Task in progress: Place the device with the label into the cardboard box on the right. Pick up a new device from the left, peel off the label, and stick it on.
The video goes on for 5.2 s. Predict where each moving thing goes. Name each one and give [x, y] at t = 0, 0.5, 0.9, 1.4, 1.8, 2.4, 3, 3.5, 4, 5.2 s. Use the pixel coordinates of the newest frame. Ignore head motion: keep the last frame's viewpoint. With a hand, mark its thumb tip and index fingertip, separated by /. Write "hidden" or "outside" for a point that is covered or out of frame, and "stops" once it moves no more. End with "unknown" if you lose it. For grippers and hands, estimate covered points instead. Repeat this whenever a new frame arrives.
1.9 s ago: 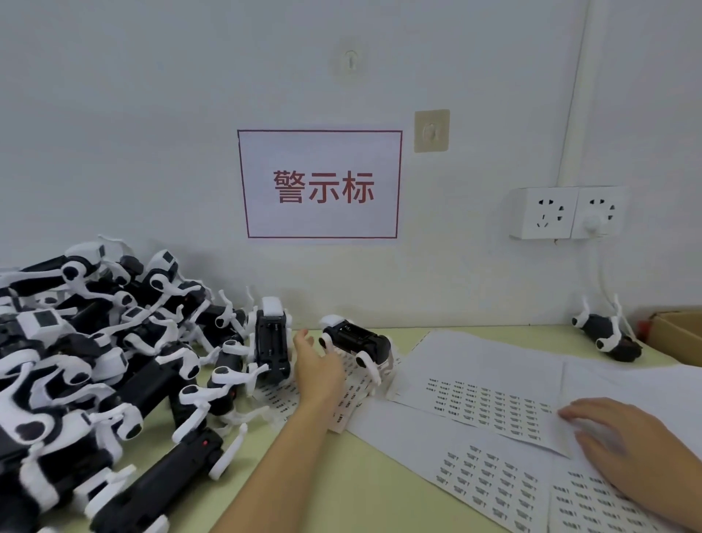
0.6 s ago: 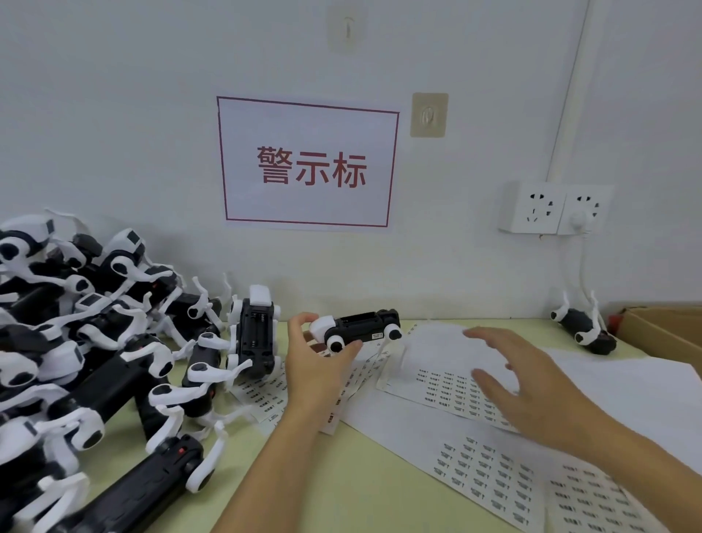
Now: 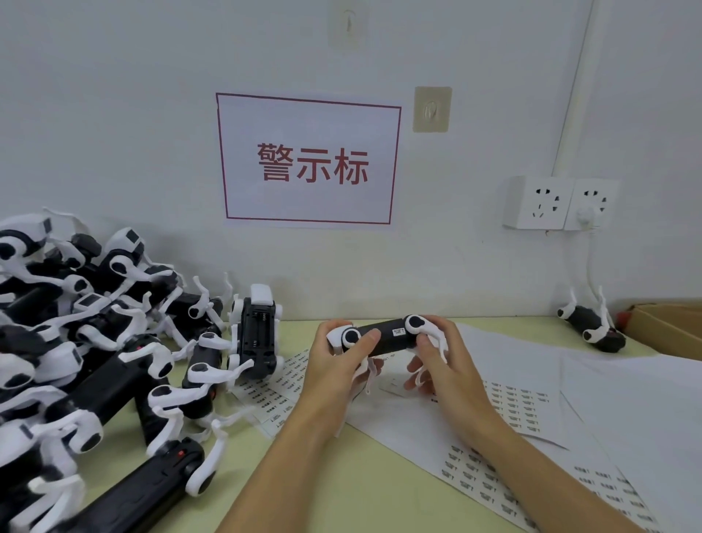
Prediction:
black and white robot dog toy: [384, 336] [379, 340] [382, 340] [406, 344] [581, 287] hidden hidden hidden hidden hidden
black and white robot dog toy: [257, 336] [257, 336] [257, 336] [257, 336] [257, 336] [257, 336] [275, 318] [316, 281] [417, 284] [363, 339]
left hand: [380, 334]/[360, 327] [373, 349]/[355, 325] [375, 338]/[357, 320] [371, 337]/[378, 325] [360, 351]/[377, 347] [356, 350]/[373, 342] [294, 341]/[247, 310] [345, 283]/[298, 246] [385, 267]/[399, 267] [347, 324]/[332, 318]
right hand: [418, 333]/[413, 317] [403, 357]/[416, 321] [413, 341]/[422, 328] [442, 339]/[431, 335] [612, 295]/[604, 297] [545, 366]/[522, 359] [532, 358]/[514, 362] [469, 306]/[457, 298] [416, 307]/[420, 277] [522, 373]/[521, 353]

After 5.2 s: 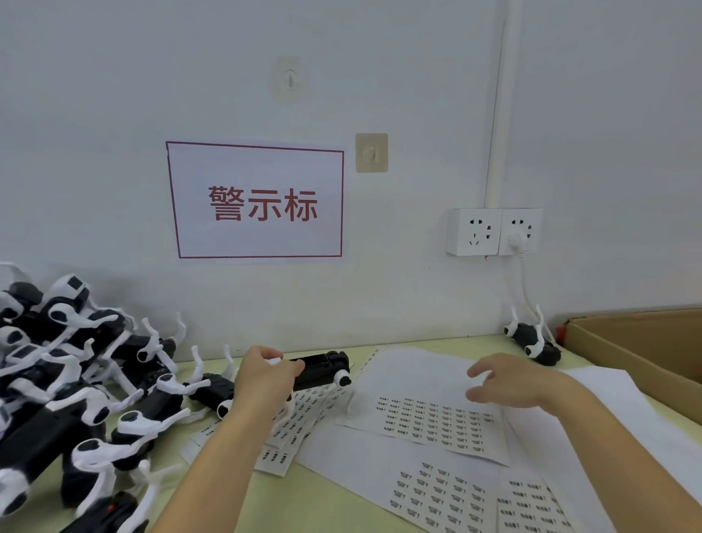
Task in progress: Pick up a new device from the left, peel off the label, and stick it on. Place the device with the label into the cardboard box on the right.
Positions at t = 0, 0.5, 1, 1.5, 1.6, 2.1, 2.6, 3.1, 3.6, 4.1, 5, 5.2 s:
black and white robot dog toy: [309, 371] [300, 370] [306, 373] [310, 373] [277, 378] stops
white sheet of printed labels: [428, 423] [428, 423] [433, 420] [438, 343] [427, 341] [382, 325] [384, 332] [389, 340] [387, 343] [389, 333] [385, 345] [387, 345]
left hand: [297, 357]/[284, 352] [286, 358]/[278, 352] [297, 390]/[306, 357] [327, 396]/[311, 338] [343, 381]/[321, 321] [383, 310]/[385, 290] [377, 300]/[382, 295] [375, 302]/[385, 308] [372, 305]/[385, 312] [381, 301]/[388, 297] [373, 300]/[384, 306] [370, 298]/[381, 304]
right hand: [464, 393]/[465, 373] [465, 431]/[477, 404] [466, 427]/[474, 394] [464, 316]/[462, 310] [449, 306]/[447, 303] [406, 300]/[385, 299] [388, 300]/[379, 310] [379, 307]/[369, 307] [378, 305]/[375, 310] [388, 301]/[379, 308] [380, 299]/[378, 311] [378, 297]/[377, 309]

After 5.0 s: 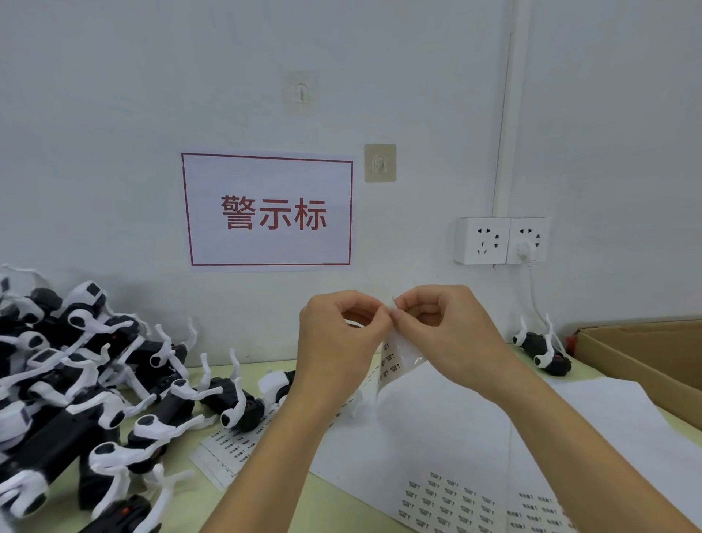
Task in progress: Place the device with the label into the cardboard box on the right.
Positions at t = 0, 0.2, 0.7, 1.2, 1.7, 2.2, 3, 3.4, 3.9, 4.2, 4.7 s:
white sheet of printed labels: [395, 355] [396, 354] [407, 351] [400, 350] [395, 335] [403, 331] [440, 401] [433, 404] stops
small white sticker label: hidden hidden hidden hidden hidden [365, 298] [373, 317] hidden hidden hidden [384, 296]
left hand: [382, 309]/[393, 315] [379, 307]/[390, 313] [382, 304]/[395, 305] [378, 308]/[389, 314] [372, 307]/[378, 304] [361, 297]/[371, 304] [362, 310]/[372, 311] [354, 310]/[358, 315] [366, 315]/[367, 325] [367, 310]/[373, 315] [357, 303]/[375, 302]
right hand: [389, 308]/[387, 320] [387, 307]/[387, 319] [390, 305]/[387, 316] [394, 310]/[392, 318] [412, 316]/[400, 316] [425, 312]/[412, 308] [507, 394]/[503, 396] [410, 320]/[394, 323] [384, 326]/[363, 326] [381, 321]/[366, 327] [397, 306]/[380, 298]

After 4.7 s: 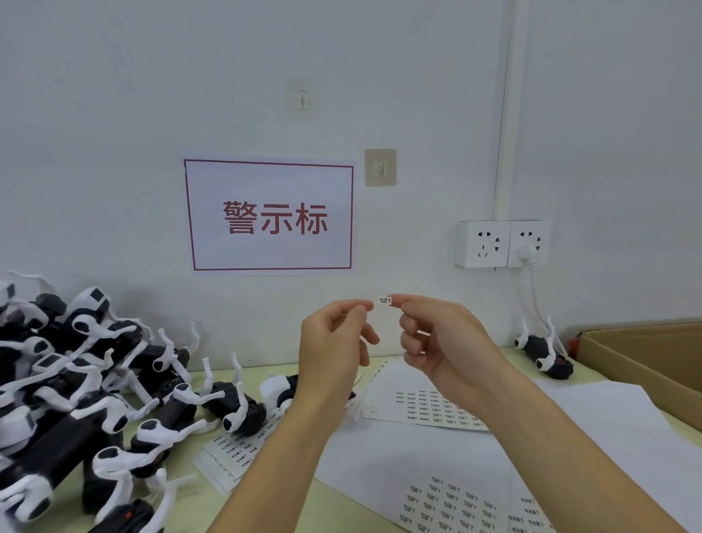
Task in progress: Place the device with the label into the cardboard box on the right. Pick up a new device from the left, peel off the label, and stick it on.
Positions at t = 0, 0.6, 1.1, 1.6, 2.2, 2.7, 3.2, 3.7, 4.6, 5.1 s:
black and white robot dog toy: [288, 389] [288, 389] [319, 385] [347, 354] [360, 341] [360, 337] [358, 334] stops
small white sticker label: [384, 300] [384, 314] [396, 317] [383, 337] [382, 333] [379, 331] hidden hidden hidden hidden
left hand: [358, 308]/[375, 306] [378, 313]/[384, 318] [314, 402]/[322, 365] [364, 364]/[353, 339] [376, 351]/[382, 303] [381, 339]/[383, 295] [380, 328]/[380, 290] [372, 328]/[375, 289] [376, 324]/[381, 287] [375, 328]/[381, 289]
right hand: [398, 310]/[380, 303] [389, 313]/[385, 318] [401, 314]/[398, 319] [384, 329]/[384, 339] [382, 326]/[383, 332] [379, 323]/[379, 328] [374, 321]/[374, 324] [373, 322]/[369, 322] [377, 324]/[376, 319] [376, 322]/[381, 310]

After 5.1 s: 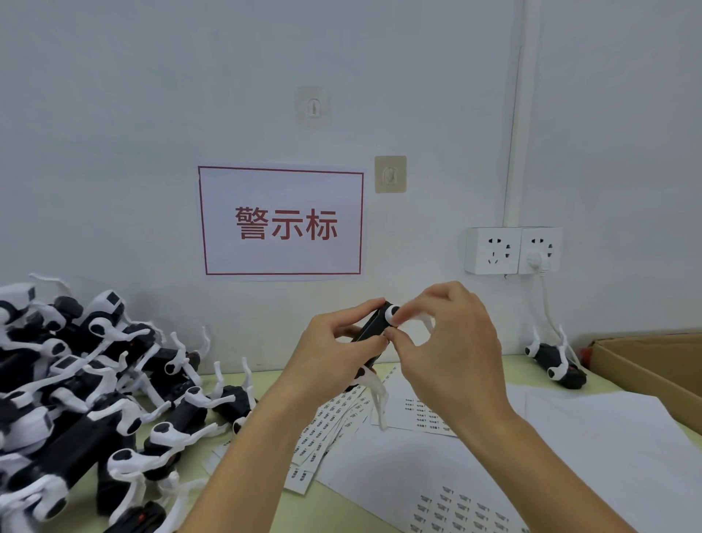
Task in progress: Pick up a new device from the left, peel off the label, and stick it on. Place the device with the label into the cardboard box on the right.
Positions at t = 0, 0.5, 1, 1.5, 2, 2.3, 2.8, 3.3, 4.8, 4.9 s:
black and white robot dog toy: [370, 335] [373, 329] [381, 339] [376, 342] [383, 328] [382, 308] [382, 310] [404, 376] hidden hidden
small white sticker label: hidden [391, 325] [396, 335] [401, 328] [405, 322] [402, 310] [401, 315] [420, 360] hidden hidden
left hand: [386, 334]/[392, 295] [389, 329]/[397, 284] [393, 341]/[407, 295] [388, 334]/[400, 294] [351, 316]/[373, 301] [355, 300]/[341, 289] [353, 294]/[347, 288] [358, 313]/[352, 331] [259, 385]/[270, 376] [268, 371]/[281, 367]
right hand: [386, 329]/[392, 317] [391, 330]/[396, 284] [397, 332]/[382, 303] [391, 331]/[379, 305] [410, 325]/[408, 296] [404, 321]/[416, 290] [422, 305]/[413, 292] [429, 345]/[424, 362] [454, 418]/[434, 421] [454, 417]/[434, 422]

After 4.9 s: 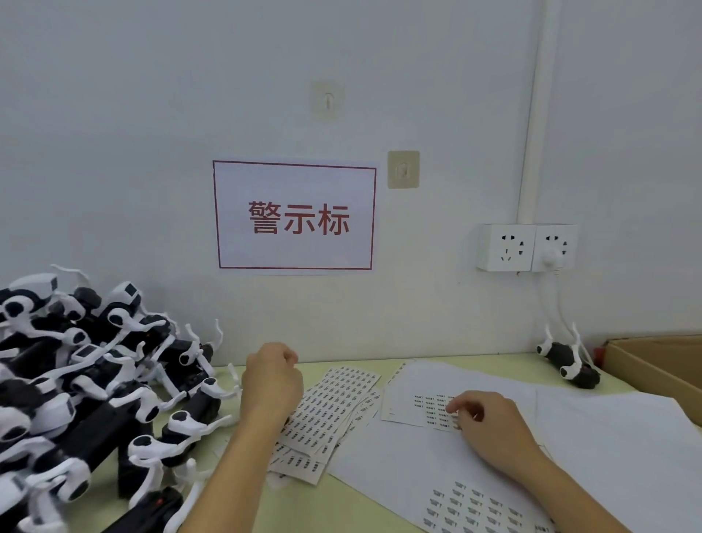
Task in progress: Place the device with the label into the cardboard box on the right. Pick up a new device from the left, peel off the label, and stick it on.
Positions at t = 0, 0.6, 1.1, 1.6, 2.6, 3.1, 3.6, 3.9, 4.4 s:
black and white robot dog toy: [240, 390] [412, 349] [395, 374] [350, 381] [308, 384] stops
white sheet of printed labels: [440, 411] [440, 411] [440, 411] [440, 411] [448, 396] [424, 370] [412, 374] [417, 379] [421, 380]
left hand: [280, 363]/[293, 359] [390, 337]/[406, 332] [363, 359]/[396, 324] [341, 381]/[360, 359] [364, 360]/[368, 326] [427, 325]/[424, 307] [413, 329]/[422, 322] [421, 332]/[424, 314] [419, 329]/[429, 333]
right hand: [464, 413]/[444, 417] [417, 335]/[387, 368] [394, 384]/[390, 372] [429, 372]/[430, 359] [495, 396]/[489, 376] [434, 348]/[425, 335] [431, 330]/[426, 340] [429, 329]/[428, 341] [425, 329]/[426, 342]

